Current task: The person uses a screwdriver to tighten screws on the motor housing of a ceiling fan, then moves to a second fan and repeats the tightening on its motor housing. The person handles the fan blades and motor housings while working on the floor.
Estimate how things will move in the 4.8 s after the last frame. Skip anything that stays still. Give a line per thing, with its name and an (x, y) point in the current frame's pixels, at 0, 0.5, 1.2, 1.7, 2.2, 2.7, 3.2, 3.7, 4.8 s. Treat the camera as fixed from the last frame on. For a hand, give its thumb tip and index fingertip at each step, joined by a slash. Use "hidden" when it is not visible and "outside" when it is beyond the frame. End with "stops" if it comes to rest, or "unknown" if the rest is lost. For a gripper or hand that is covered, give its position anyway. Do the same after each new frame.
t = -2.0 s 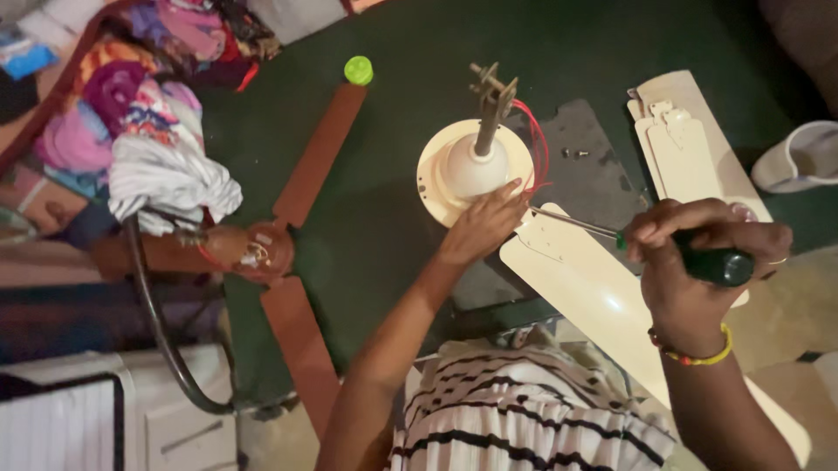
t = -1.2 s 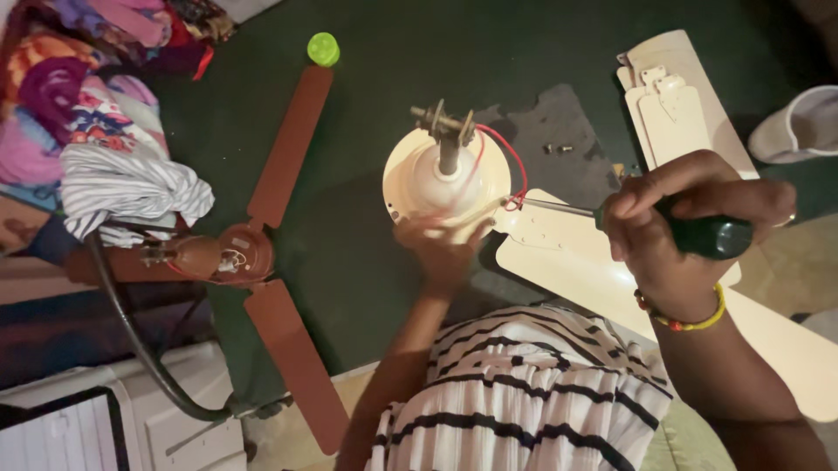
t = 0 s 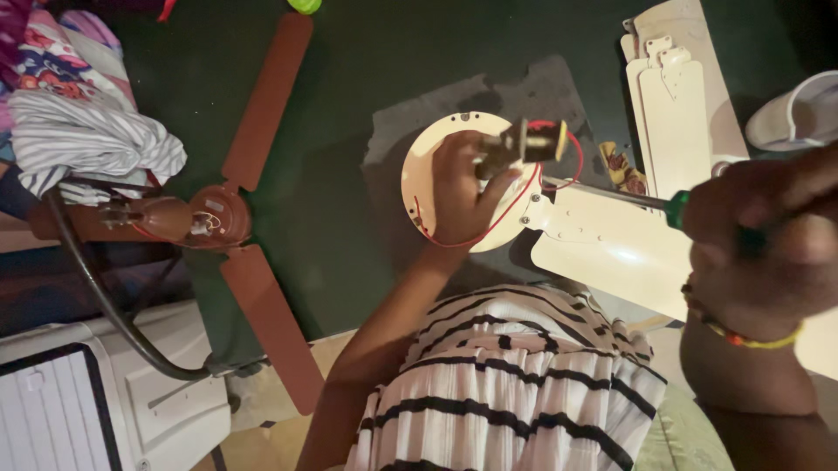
green-handled screwdriver: (681, 209) (672, 199) (660, 207) (654, 211) (638, 231) (663, 227) (641, 225) (668, 211) (686, 213)
cream ceiling fan with one blade: (471, 183) (462, 187) (454, 186) (454, 186) (453, 187) (450, 190) (453, 193) stops
small metal screw: (536, 198) (524, 214) (514, 212) (513, 214) (510, 214) (509, 216) (524, 215) (517, 217) (560, 220)
left hand: (515, 171)/(494, 145) (512, 259)/(521, 245) (505, 230)/(516, 209) (510, 226)/(516, 209) (509, 227)/(515, 208) (505, 231)/(511, 212) (509, 240)/(512, 219) stops
right hand: (786, 232)/(760, 220) (837, 174)/(760, 189) (745, 225)/(709, 208) (731, 234)/(713, 191) (705, 273)/(698, 216) (735, 280)/(721, 251) (647, 225)/(700, 207) (722, 220)/(713, 191) (723, 205)/(727, 187)

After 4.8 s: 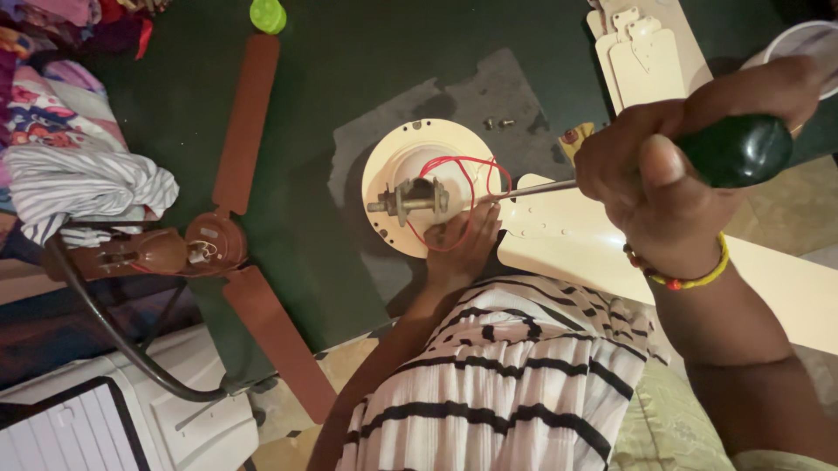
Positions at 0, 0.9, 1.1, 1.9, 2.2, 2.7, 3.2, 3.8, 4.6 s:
green-handled screwdriver: (635, 171) (632, 203) (614, 228) (624, 223) (642, 214) (638, 189) (609, 181) (624, 198) (610, 208)
left hand: (493, 225)/(494, 204) (495, 223)/(492, 202) (497, 224)/(495, 202) (497, 224)/(496, 203) (495, 224)/(493, 203) (482, 236)/(482, 220) (505, 203)/(502, 180) (514, 214)/(520, 202) (503, 210)/(519, 192)
right hand: (665, 158)/(676, 139) (636, 193)/(691, 159) (608, 211)/(659, 204) (622, 201)/(672, 197) (665, 223)/(654, 216) (672, 192)/(672, 168) (614, 217)/(602, 183) (738, 156)/(698, 151) (684, 197)/(683, 181)

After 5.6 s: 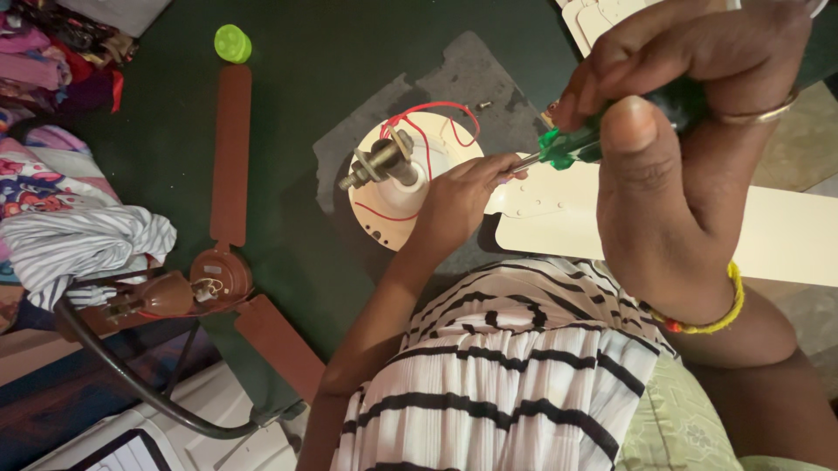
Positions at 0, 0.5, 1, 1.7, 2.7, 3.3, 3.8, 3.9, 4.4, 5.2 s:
green-handled screwdriver: (596, 136) (595, 141) (634, 134) (626, 192) (614, 120) (645, 132) (633, 150) (639, 148) (655, 175) (621, 140)
cream ceiling fan with one blade: (416, 181) (420, 180) (430, 180) (429, 183) (436, 180) (434, 176) stops
left hand: (507, 178)/(513, 157) (505, 179)/(514, 156) (502, 181)/(517, 158) (507, 194)/(520, 177) (514, 181)/(526, 163) (518, 185)/(523, 169) (520, 186)/(516, 171) (520, 187)/(505, 178) (536, 182)/(525, 166) (537, 174)/(528, 160)
right hand: (638, 118)/(656, 96) (623, 126)/(647, 95) (603, 126)/(639, 105) (644, 181)/(657, 156) (628, 72)/(632, 55) (735, 127)/(657, 106) (725, 93)/(612, 138) (716, 103)/(613, 173) (705, 92)/(647, 100) outside/(698, 84)

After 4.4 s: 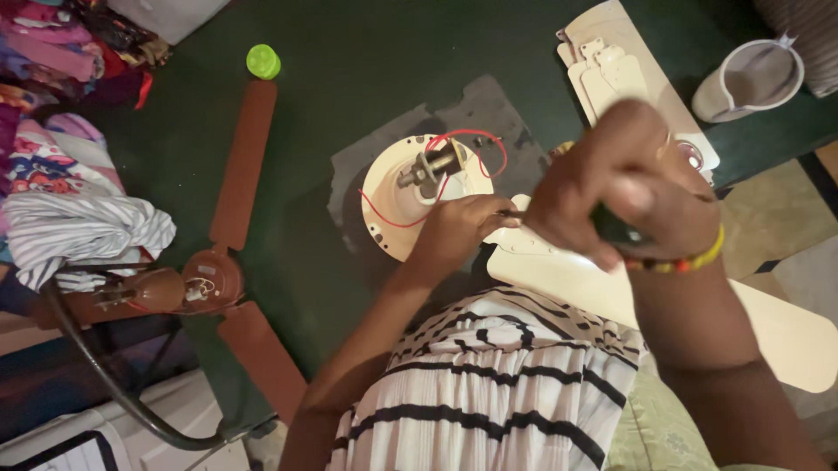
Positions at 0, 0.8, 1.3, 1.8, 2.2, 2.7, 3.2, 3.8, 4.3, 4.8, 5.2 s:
green-handled screwdriver: (592, 222) (578, 195) (587, 151) (582, 152) (596, 158) (606, 174) (605, 173) (591, 191) (639, 201) (603, 217) (602, 218)
left hand: (516, 225)/(508, 209) (519, 218)/(512, 204) (523, 213)/(518, 197) (515, 209)/(520, 189) (519, 211)/(521, 189) (523, 214)/(525, 197) (522, 214)/(518, 191) (518, 214)/(505, 196) (480, 234)/(485, 216) (474, 224)/(489, 201) (489, 213)/(477, 201)
right hand: (628, 166)/(592, 166) (744, 120)/(639, 160) (645, 95)/(652, 101) (617, 129)/(627, 103) (734, 100)/(668, 127) (732, 113)/(683, 126) (740, 127)/(679, 145) (778, 150)/(667, 175) outside/(718, 211) (761, 196)/(677, 202) (777, 209)/(686, 208)

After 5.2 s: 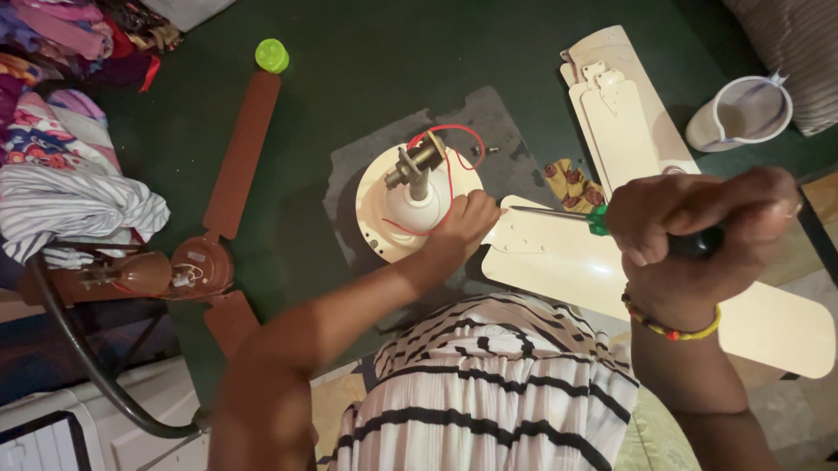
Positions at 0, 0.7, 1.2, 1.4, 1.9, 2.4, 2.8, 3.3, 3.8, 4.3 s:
green-handled screwdriver: (615, 224) (639, 210) (642, 205) (639, 208) (647, 203) (651, 208) (657, 207) (672, 209) (659, 216) (659, 216)
cream ceiling fan with one blade: (419, 204) (429, 205) (434, 206) (434, 207) (436, 207) (447, 208) (451, 210) stops
small metal screw: hidden (492, 216) (497, 215) (497, 218) (507, 214) (513, 218) (519, 218) (523, 205) (524, 218) (526, 217)
left hand: (492, 214)/(481, 202) (472, 256)/(486, 228) (488, 253)/(491, 220) (487, 254)/(492, 220) (494, 255)/(497, 221) (505, 255)/(509, 223) (510, 257)/(512, 221) (507, 264)/(511, 233) stops
right hand: (789, 225)/(698, 219) (827, 210)/(724, 204) (822, 205)/(718, 201) (825, 202)/(718, 202) (827, 194)/(718, 196) (834, 194)/(721, 200) (827, 192)/(711, 200) (823, 216)/(709, 231) (810, 221)/(703, 228) (815, 219)/(706, 223)

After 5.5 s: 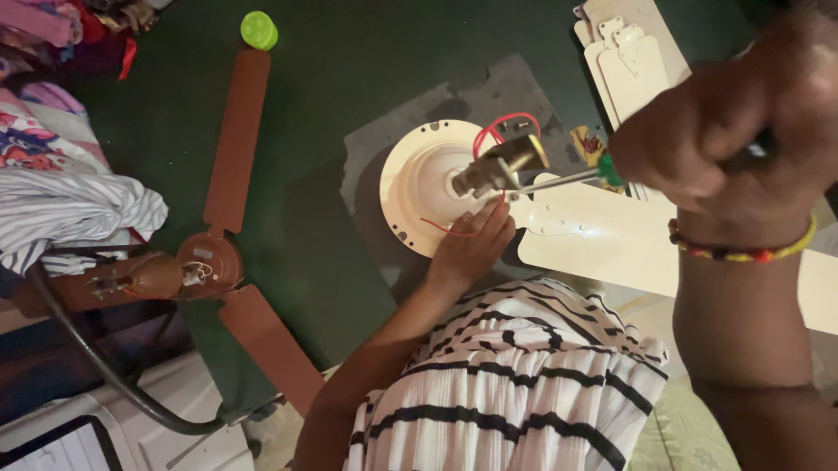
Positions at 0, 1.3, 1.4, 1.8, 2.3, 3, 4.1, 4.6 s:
green-handled screwdriver: (642, 162) (694, 185) (691, 187) (671, 196) (652, 201) (639, 196) (638, 238) (662, 230)
cream ceiling fan with one blade: (448, 188) (409, 202) (401, 197) (401, 197) (401, 197) (401, 197) (446, 179) (449, 176)
small metal screw: (513, 196) hidden hidden hidden hidden (474, 116) hidden hidden
left hand: (501, 233)/(507, 217) (484, 191)/(493, 172) (478, 167)/(488, 150) (476, 158)/(478, 154) (472, 152)/(474, 142) (500, 174)/(502, 159) (485, 238)/(505, 215) (487, 235)/(509, 210)
right hand: (837, 75)/(715, 141) outside/(778, 218) outside/(773, 218) outside/(758, 221) (829, 220)/(749, 210) (782, 211)/(708, 193) (815, 315)/(709, 259) (814, 345)/(728, 279)

